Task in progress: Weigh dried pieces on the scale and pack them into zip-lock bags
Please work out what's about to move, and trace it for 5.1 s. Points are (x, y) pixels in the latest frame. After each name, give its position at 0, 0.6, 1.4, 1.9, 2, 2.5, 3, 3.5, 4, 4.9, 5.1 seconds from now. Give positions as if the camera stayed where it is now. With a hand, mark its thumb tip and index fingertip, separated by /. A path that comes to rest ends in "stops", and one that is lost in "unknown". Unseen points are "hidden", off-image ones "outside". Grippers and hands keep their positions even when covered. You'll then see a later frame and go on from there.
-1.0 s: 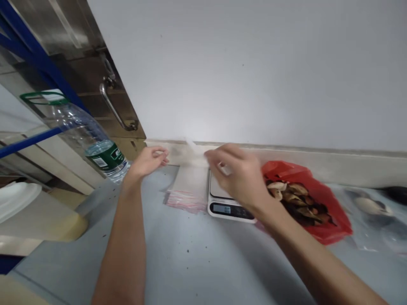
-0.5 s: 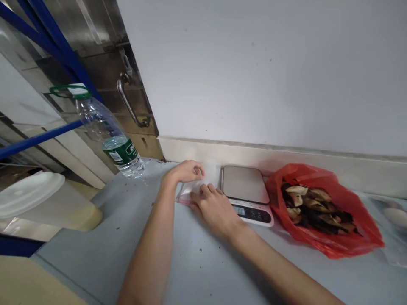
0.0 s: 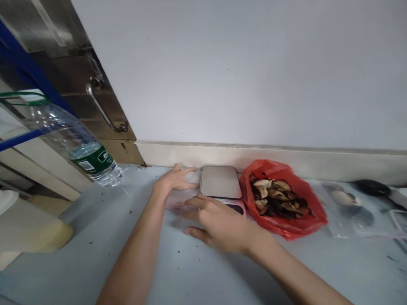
clear zip-lock bag: (183, 191) (194, 183) stops
clear zip-lock bag: (348, 208) (348, 208) (317, 180) (238, 164) (239, 162) (241, 193) (243, 185) (242, 178) (236, 178) (241, 175) (242, 184)
pale and dark dried pieces: (348, 203) (348, 203) (312, 173) (238, 162) (239, 161) (240, 196) hidden hidden hidden (241, 181) (241, 171)
left hand: (197, 186)/(194, 170) (268, 174)/(261, 178) (270, 145)/(264, 139) (238, 147)/(228, 134) (228, 143)/(223, 132) (258, 192)/(245, 191) (260, 201)/(253, 203) (252, 184)/(251, 193) (244, 178)/(249, 186) (239, 172)/(235, 179) (249, 177)/(247, 183)
right hand: (184, 232)/(178, 219) (339, 179)/(341, 180) (336, 165)/(328, 154) (276, 168)/(278, 177) (276, 168)/(282, 181) (253, 178)/(262, 186) (267, 189)/(267, 197) (258, 176)/(269, 185) (258, 173)/(259, 175) (272, 172)/(276, 173) (259, 178)/(258, 189)

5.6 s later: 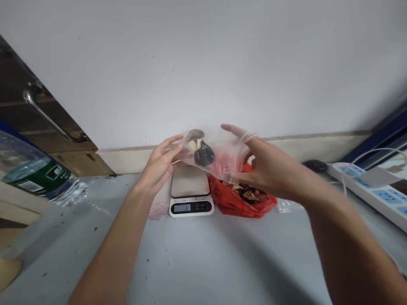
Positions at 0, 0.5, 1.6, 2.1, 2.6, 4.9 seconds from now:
clear zip-lock bag: (213, 155) (239, 156) (134, 182) (138, 197) (150, 198) (142, 191)
clear zip-lock bag: (289, 203) (289, 203) (289, 203) (289, 203) (289, 203) (284, 148)
pale and dark dried pieces: (200, 149) (235, 171) hidden hidden hidden hidden
dark dried pieces: (273, 181) (273, 181) (273, 181) (273, 181) (273, 181) (282, 142)
left hand: (185, 143)/(184, 137) (216, 139)/(213, 134) (127, 168)/(126, 167) (151, 186)/(157, 180) (165, 191)/(167, 175) (233, 161)/(236, 147)
right hand: (224, 173)/(220, 128) (270, 172)/(268, 170) (152, 188)/(147, 195) (150, 213)/(147, 215) (172, 219)/(168, 226) (292, 150)/(290, 140)

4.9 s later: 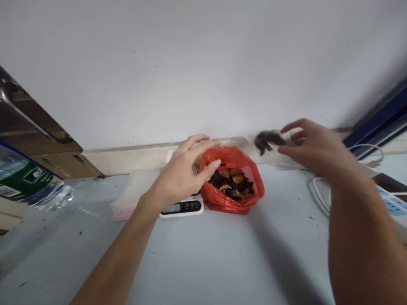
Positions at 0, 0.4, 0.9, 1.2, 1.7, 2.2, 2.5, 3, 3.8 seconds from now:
clear zip-lock bag: (268, 146) (217, 178) (186, 175) (191, 177) (191, 171) (208, 153) (221, 153) (226, 135) (123, 184)
dark dried pieces: (267, 141) (200, 173) (173, 175) (176, 168) (180, 158) (185, 147) (205, 147) hidden hidden
left hand: (217, 160)/(221, 146) (205, 151)/(202, 149) (174, 154)/(171, 147) (195, 180)/(195, 191) (184, 164)/(188, 171) (179, 140)/(178, 133) (201, 140)/(195, 136) (202, 129)/(203, 124) (114, 164)/(109, 178)
right hand: (277, 148)/(275, 138) (217, 169)/(212, 142) (198, 173)/(214, 179) (189, 177)/(202, 181) (209, 162)/(208, 166) (209, 170)/(207, 126) (250, 177)/(259, 189) (236, 161)/(239, 157) (131, 188)/(128, 194)

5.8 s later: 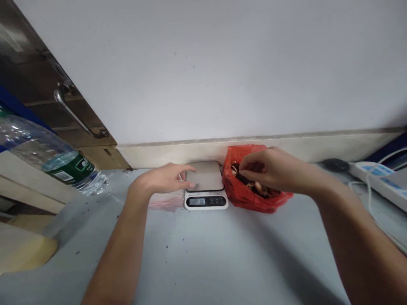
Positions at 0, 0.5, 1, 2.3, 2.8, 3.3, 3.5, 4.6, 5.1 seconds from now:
clear zip-lock bag: (168, 197) (168, 197) (168, 197) (168, 197) (168, 197) (168, 197) (168, 197) (165, 179) (182, 171)
brown dried peel pieces: hidden hidden hidden (250, 170) (191, 164) (198, 174) stops
left hand: (196, 184)/(194, 173) (194, 189)/(194, 180) (195, 190)/(193, 186) (189, 184)/(190, 180) (179, 179)/(179, 174) (177, 178)/(179, 171) (172, 179)/(173, 175) (169, 160)/(164, 159) (192, 195)/(193, 134)
right hand: (241, 172)/(252, 184) (261, 181)/(260, 180) (253, 190)/(241, 175) (265, 176)/(246, 171) (210, 170)/(194, 168) (214, 177)/(201, 176) (216, 169)/(206, 166) (189, 169)/(177, 166) (176, 162)/(191, 171)

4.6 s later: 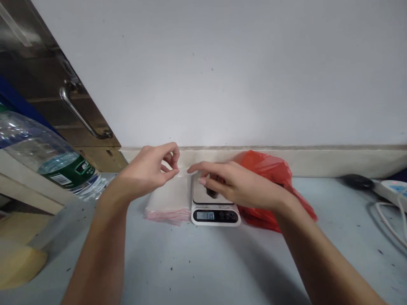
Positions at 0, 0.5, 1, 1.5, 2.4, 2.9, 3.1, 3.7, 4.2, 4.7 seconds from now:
clear zip-lock bag: (172, 188) (190, 181) (173, 180) (174, 182) (174, 183) (175, 184) (174, 184) (174, 185) (176, 186) (177, 188)
brown dried peel pieces: (214, 188) (214, 188) (217, 185) (211, 185) (211, 185) (212, 187) (212, 188) (212, 188) (212, 185) (208, 181)
left hand: (179, 168)/(173, 167) (206, 212)/(206, 141) (184, 193)/(181, 158) (183, 194)/(181, 161) (182, 196)/(181, 164) (183, 196)/(181, 164) (183, 197)/(181, 166) (184, 198)/(183, 170) (184, 200)/(183, 171) (185, 202)/(186, 171)
right hand: (202, 180)/(187, 176) (190, 174)/(204, 184) (223, 186)/(215, 180) (223, 169)/(227, 170) (222, 169)/(221, 172) (211, 174)/(206, 172) (204, 168)/(201, 165) (222, 163)/(217, 158) (222, 175)/(220, 177) (205, 192)/(205, 185)

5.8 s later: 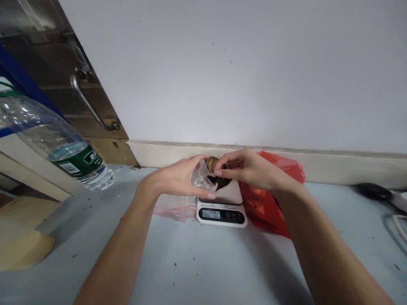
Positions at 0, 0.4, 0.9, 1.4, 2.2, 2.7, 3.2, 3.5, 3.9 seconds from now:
clear zip-lock bag: (200, 178) (205, 172) (205, 171) (206, 175) (196, 210) (196, 218) (214, 168) (223, 168) (221, 172)
brown dried peel pieces: (218, 172) (225, 158) (233, 169) (226, 162) (213, 199) (212, 201) (214, 173) (229, 171) (222, 180)
left hand: (217, 199)/(212, 168) (217, 193)/(215, 154) (214, 193)/(215, 155) (218, 194)/(220, 154) (210, 169)/(207, 169) (204, 181)/(203, 184) (210, 137)/(200, 143) (208, 142)/(198, 133) (208, 142)/(203, 131)
right hand: (214, 174)/(215, 178) (220, 153)/(223, 158) (227, 174)/(235, 175) (216, 154)/(228, 149) (220, 174)/(225, 175) (220, 177)/(221, 174) (222, 162)/(227, 163) (230, 152)/(241, 153) (231, 163)/(246, 163)

